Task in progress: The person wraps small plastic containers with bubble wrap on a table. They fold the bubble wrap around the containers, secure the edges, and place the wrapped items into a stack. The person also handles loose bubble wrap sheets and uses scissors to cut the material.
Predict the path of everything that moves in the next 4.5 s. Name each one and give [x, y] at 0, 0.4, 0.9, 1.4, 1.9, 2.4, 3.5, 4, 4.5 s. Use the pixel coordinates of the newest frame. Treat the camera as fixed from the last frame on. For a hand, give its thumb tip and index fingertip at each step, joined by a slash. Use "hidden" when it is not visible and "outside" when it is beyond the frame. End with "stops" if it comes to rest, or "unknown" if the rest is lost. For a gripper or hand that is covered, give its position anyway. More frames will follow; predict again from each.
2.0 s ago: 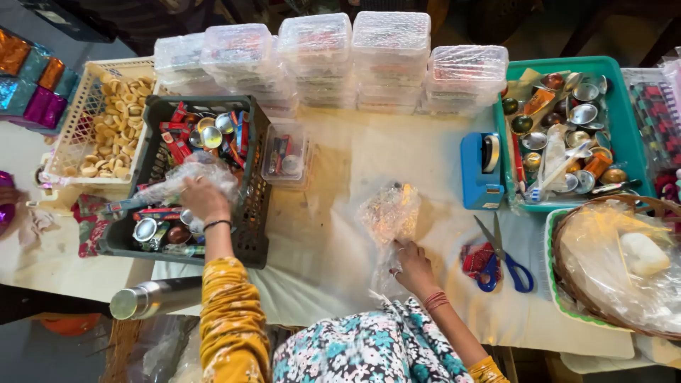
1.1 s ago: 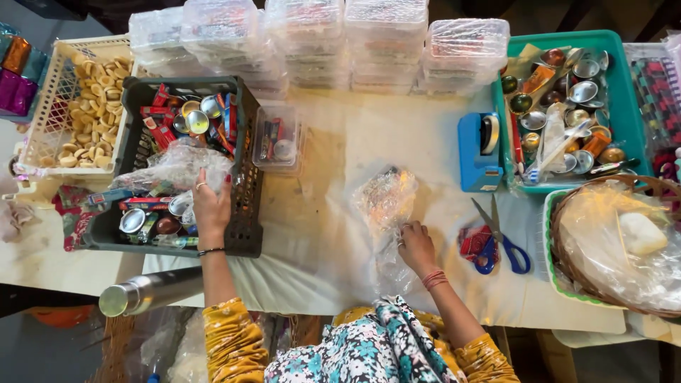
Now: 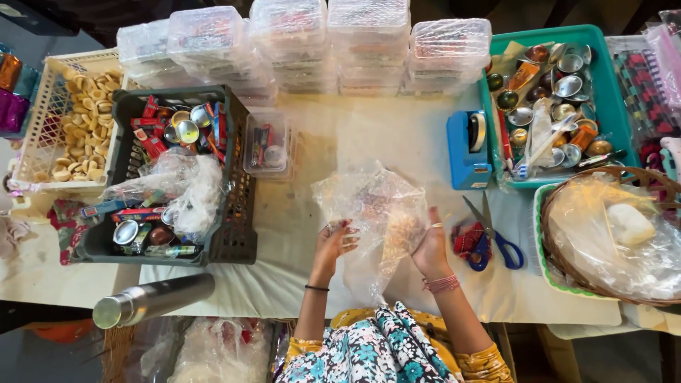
clear bubble wrap sheet: [375, 220] [372, 208] [380, 214] [360, 220] [368, 222] [362, 222] [366, 188] [353, 214] [345, 220]
left hand: [344, 226]/[350, 223] [329, 219]/[332, 215] [337, 219]/[337, 214] [343, 240]/[358, 225] [351, 230]/[357, 224] [338, 196]/[341, 198] [346, 214]/[353, 210] [377, 240]/[373, 226] [347, 247]/[312, 230]
right hand: [432, 213]/[407, 208] [418, 219]/[422, 215] [454, 215]/[446, 211] [382, 228]/[384, 212] [394, 218]/[395, 202] [387, 227]/[391, 213] [437, 202]/[448, 188] [420, 212]/[414, 208] [376, 249]/[396, 209]

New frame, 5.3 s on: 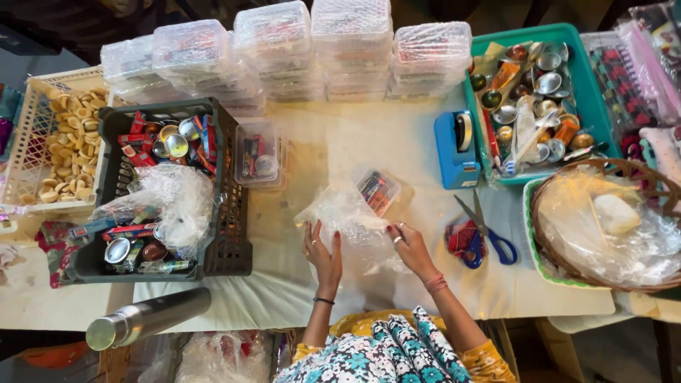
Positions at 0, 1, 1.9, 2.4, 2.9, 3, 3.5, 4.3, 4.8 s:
clear bubble wrap sheet: [349, 228] [284, 245] [329, 197] [365, 189] [338, 206] [338, 206] [338, 206] [357, 215] [361, 204]
small clear plastic container with colorful items: [376, 191] [386, 205] [443, 211] [363, 221] [370, 202] [371, 200] [366, 206] [375, 213] [375, 213]
left hand: [338, 235]/[319, 222] [354, 268]/[358, 231] [343, 224]/[325, 210] [375, 223]/[356, 200] [359, 230]/[349, 205] [359, 232]/[349, 207] [386, 252]/[360, 217] [366, 241]/[362, 238] [368, 217]/[360, 218]
right hand: [388, 231]/[387, 232] [384, 237]/[386, 210] [451, 231]/[468, 218] [393, 217]/[386, 206] [395, 186]/[391, 181] [395, 185]/[393, 179] [388, 195]/[392, 188] [419, 230]/[414, 220] [410, 203]/[412, 206]

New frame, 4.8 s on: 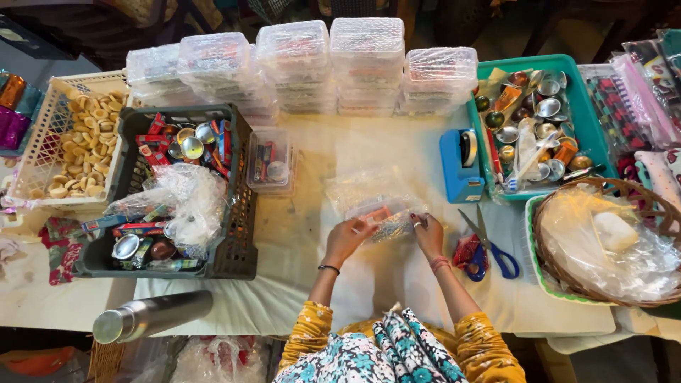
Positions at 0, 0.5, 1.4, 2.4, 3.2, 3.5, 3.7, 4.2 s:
clear bubble wrap sheet: [377, 202] [382, 202] [388, 182] [372, 191] [381, 211] [387, 213] stops
left hand: [372, 226]/[364, 226] [368, 219]/[364, 220] [373, 227]/[374, 221] [382, 244]/[379, 220] [383, 243]/[370, 220] [384, 258]/[379, 223] [382, 260]/[382, 223] [386, 251]/[381, 225]
right hand: [413, 215]/[414, 219] [413, 229]/[420, 221] [380, 229]/[376, 219] [384, 211]/[383, 209] [389, 249]/[381, 228] [392, 250]/[384, 239] [389, 257]/[385, 251] [399, 249]/[393, 235]

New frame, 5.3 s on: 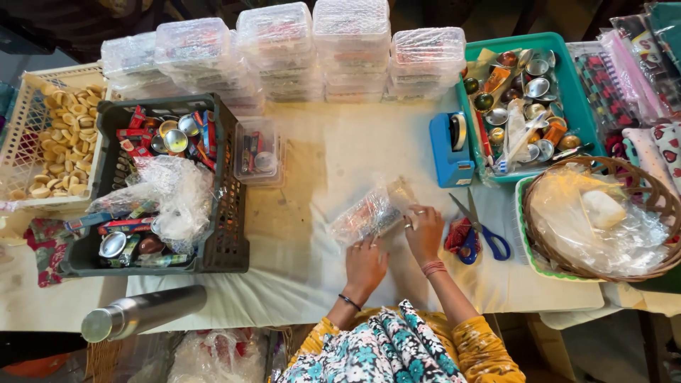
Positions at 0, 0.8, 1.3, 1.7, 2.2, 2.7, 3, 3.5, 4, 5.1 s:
clear bubble wrap sheet: [371, 213] [370, 226] [365, 229] [365, 236] [357, 236] [363, 230] [365, 232] [360, 228] [363, 229] [369, 236]
small clear plastic container with colorful items: [368, 217] [371, 232] [366, 238] [368, 242] [359, 236] [364, 234] [365, 235] [362, 234] [365, 235] [370, 238]
left hand: [387, 257]/[379, 240] [358, 218]/[342, 204] [365, 210]/[361, 204] [367, 212]/[363, 207] [311, 199]/[323, 185] [350, 214]/[356, 212] [350, 207]/[353, 195] [355, 218]/[356, 206] [359, 210]/[360, 201] [364, 210]/[349, 198]
right hand: [403, 220]/[410, 215] [379, 218]/[385, 204] [373, 226]/[382, 208] [379, 221]/[378, 209] [373, 217]/[376, 218] [374, 216]/[374, 215] [374, 215]/[376, 215] [371, 214]/[375, 210] [376, 220]/[371, 214] [385, 216]/[377, 207]

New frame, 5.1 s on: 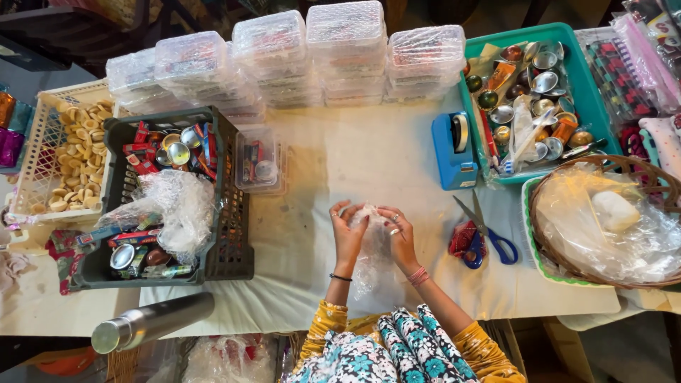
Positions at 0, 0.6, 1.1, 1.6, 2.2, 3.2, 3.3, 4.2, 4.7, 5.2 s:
clear bubble wrap sheet: [371, 243] [373, 243] [378, 245] [373, 245] [374, 247] [371, 246] [373, 245] [381, 227] stops
small clear plastic container with colorful items: [372, 245] [375, 246] [380, 245] [376, 243] [375, 245] [371, 246] [373, 245] [377, 227] stops
left hand: [367, 216]/[351, 203] [372, 220]/[370, 216] [380, 219]/[380, 209] [373, 228]/[368, 203] [374, 232]/[374, 210] [368, 232]/[365, 225] [369, 232]/[366, 225] [375, 227]/[372, 216] [377, 226]/[374, 215] [380, 230]/[377, 217]
right hand: [387, 222]/[379, 213] [381, 225]/[378, 208] [391, 217]/[390, 210] [386, 221]/[384, 213] [388, 227]/[385, 224] [380, 253]/[374, 241] [385, 250]/[380, 241] [467, 158]/[467, 162] [471, 165]/[470, 164] [469, 172]/[468, 172]

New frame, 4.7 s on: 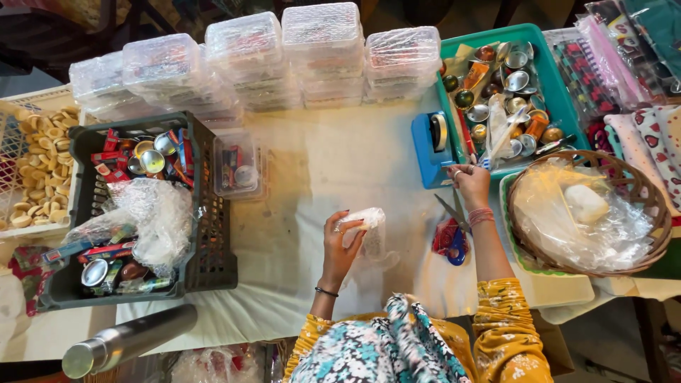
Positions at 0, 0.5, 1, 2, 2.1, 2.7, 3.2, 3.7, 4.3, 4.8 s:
clear bubble wrap sheet: [368, 232] [370, 235] [365, 230] [363, 229] [364, 229] [355, 240] [342, 216] [370, 223] [378, 219] [370, 226]
small clear plastic container with colorful items: [366, 232] [368, 235] [365, 233] [364, 234] [364, 234] [353, 243] [332, 214] [357, 233] [368, 226] [365, 230]
left hand: [363, 234]/[360, 223] [366, 237]/[363, 225] [362, 232]/[358, 220] [355, 235]/[352, 221] [356, 234]/[353, 222] [357, 247]/[341, 227] [321, 229]/[317, 219] [360, 248]/[345, 239] [372, 251]/[344, 228] [369, 250]/[357, 241]
right hand: [452, 168]/[451, 167] [450, 175]/[450, 175] [377, 226]/[372, 222] [367, 233]/[380, 227] [369, 234]/[379, 226] [376, 234]/[378, 225] [349, 266]/[363, 269] [371, 227]/[376, 218] [373, 226]/[396, 216] [367, 232]/[402, 211]

